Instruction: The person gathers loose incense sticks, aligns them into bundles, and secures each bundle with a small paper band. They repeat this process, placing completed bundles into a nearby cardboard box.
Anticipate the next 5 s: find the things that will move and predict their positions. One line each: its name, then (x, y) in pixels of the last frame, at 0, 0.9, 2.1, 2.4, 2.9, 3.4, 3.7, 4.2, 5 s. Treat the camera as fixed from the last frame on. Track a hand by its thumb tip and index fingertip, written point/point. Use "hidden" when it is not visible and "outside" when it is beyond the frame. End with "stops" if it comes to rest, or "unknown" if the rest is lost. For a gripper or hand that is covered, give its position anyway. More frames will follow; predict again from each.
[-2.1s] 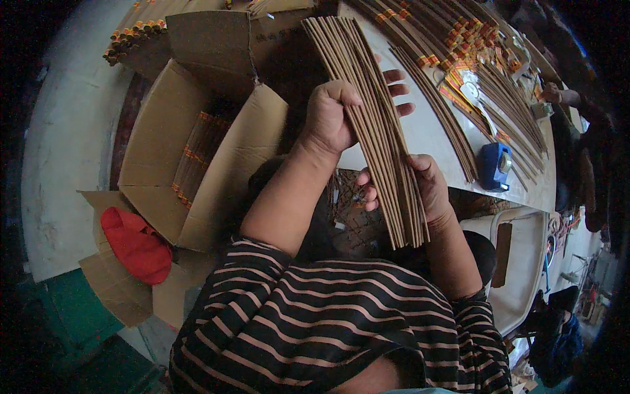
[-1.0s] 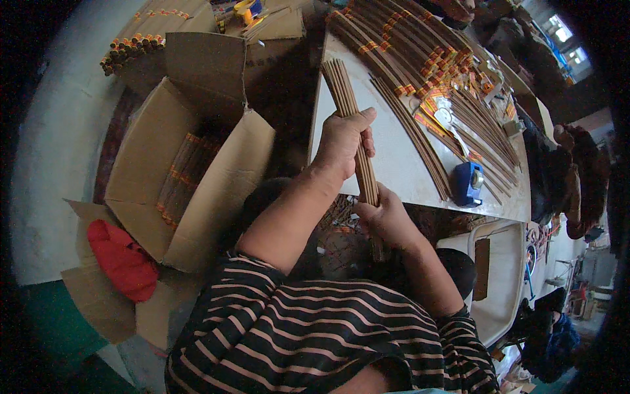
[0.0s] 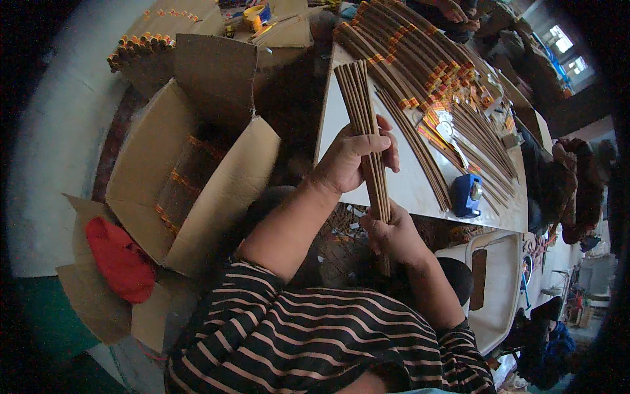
bundle of brown incense sticks: (373, 163) (385, 178) (390, 221) (411, 232) (420, 258) (379, 227) (367, 208) (356, 183) (352, 185)
left hand: (384, 137)/(390, 125) (372, 125)/(357, 124) (585, 231)/(589, 176) (501, 366)/(520, 344) (440, 228)/(436, 208) (403, 163)/(390, 179) (380, 143)/(371, 161) (364, 133)/(356, 147) (360, 135)/(352, 152)
right hand: (364, 219)/(371, 215) (386, 230)/(396, 220) (381, 263)/(390, 251) (396, 275)/(398, 262) (387, 301)/(391, 290) (365, 268)/(371, 260) (356, 251)/(365, 247) (353, 227)/(363, 222) (345, 229)/(356, 228)

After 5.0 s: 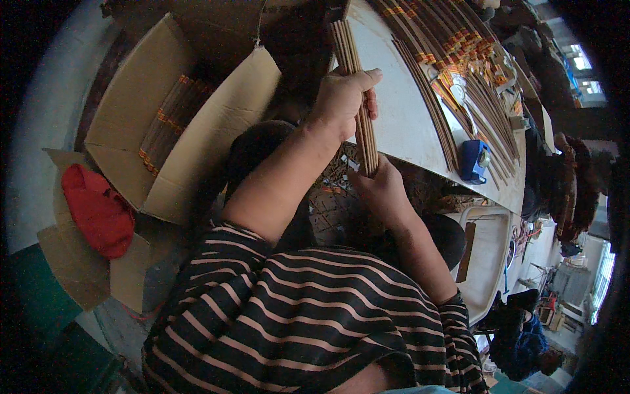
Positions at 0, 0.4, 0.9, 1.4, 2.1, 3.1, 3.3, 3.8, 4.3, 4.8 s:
bundle of brown incense sticks: (363, 123) (359, 124) (360, 126) (357, 123) (357, 123) (356, 104) (358, 105) (342, 97) (334, 92) (353, 94)
single brown incense stick: hidden hidden hidden hidden hidden hidden hidden (364, 137) (438, 145) (428, 114)
left hand: (380, 70)/(368, 87) (371, 65)/(362, 78) (372, 69)/(360, 80) (364, 65)/(354, 77) (368, 67)/(356, 77) (371, 66)/(362, 88) (375, 69)/(365, 89) (343, 47)/(341, 66) (336, 42)/(327, 64) (364, 63)/(355, 81)
right hand: (349, 172)/(361, 172) (347, 176)/(355, 174) (350, 180)/(358, 176) (352, 172)/(363, 170) (348, 176)/(356, 173) (363, 151)/(378, 149) (365, 152)/(376, 151) (380, 186)/(384, 179) (438, 160)/(444, 159) (348, 154)/(364, 146)

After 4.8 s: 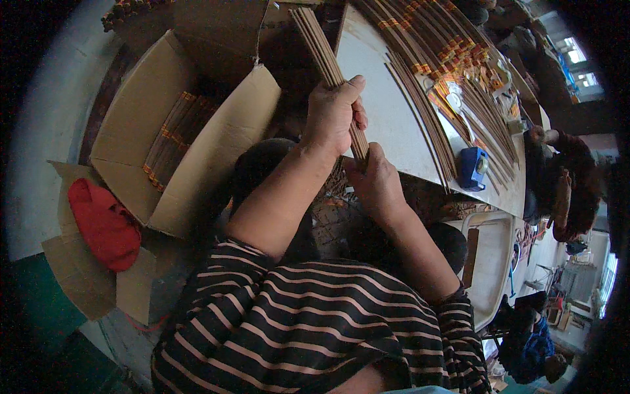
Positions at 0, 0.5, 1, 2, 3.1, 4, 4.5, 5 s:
bundle of brown incense sticks: (348, 110) (342, 121) (350, 112) (341, 113) (356, 116) (345, 127) (352, 122) (348, 122)
left hand: (358, 79)/(350, 97) (339, 59)/(336, 78) (359, 78)/(360, 102) (339, 66)/(347, 86) (364, 78)/(351, 101) (341, 64)/(335, 87) (358, 76)/(353, 99) (334, 61)/(342, 87)
right hand: (347, 168)/(362, 160) (349, 177)/(360, 175) (361, 159)/(377, 151) (387, 178)/(387, 171) (356, 160)/(351, 166) (343, 183)/(355, 184) (345, 177)/(356, 176) (429, 147)/(434, 147)

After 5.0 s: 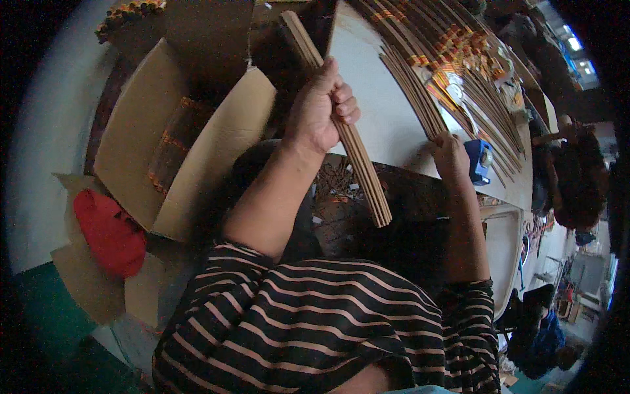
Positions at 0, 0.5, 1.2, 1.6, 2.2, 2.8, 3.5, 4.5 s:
bundle of brown incense sticks: (344, 120) (342, 120) (346, 124) (344, 123) (342, 121) (341, 123) (439, 68) (427, 73)
left hand: (326, 59)/(336, 85) (323, 60)/(337, 87) (324, 66)/(339, 88) (322, 65)/(340, 89) (325, 65)/(337, 89) (340, 71)/(330, 88) (485, 97)/(468, 96) (469, 100)/(454, 103)
right hand: (433, 143)/(438, 142) (426, 142)/(429, 134) (371, 157)/(371, 139) (369, 163)/(368, 142) (366, 173)/(358, 146) (346, 197)/(348, 185) (391, 120)/(396, 110) (384, 140)/(386, 135)

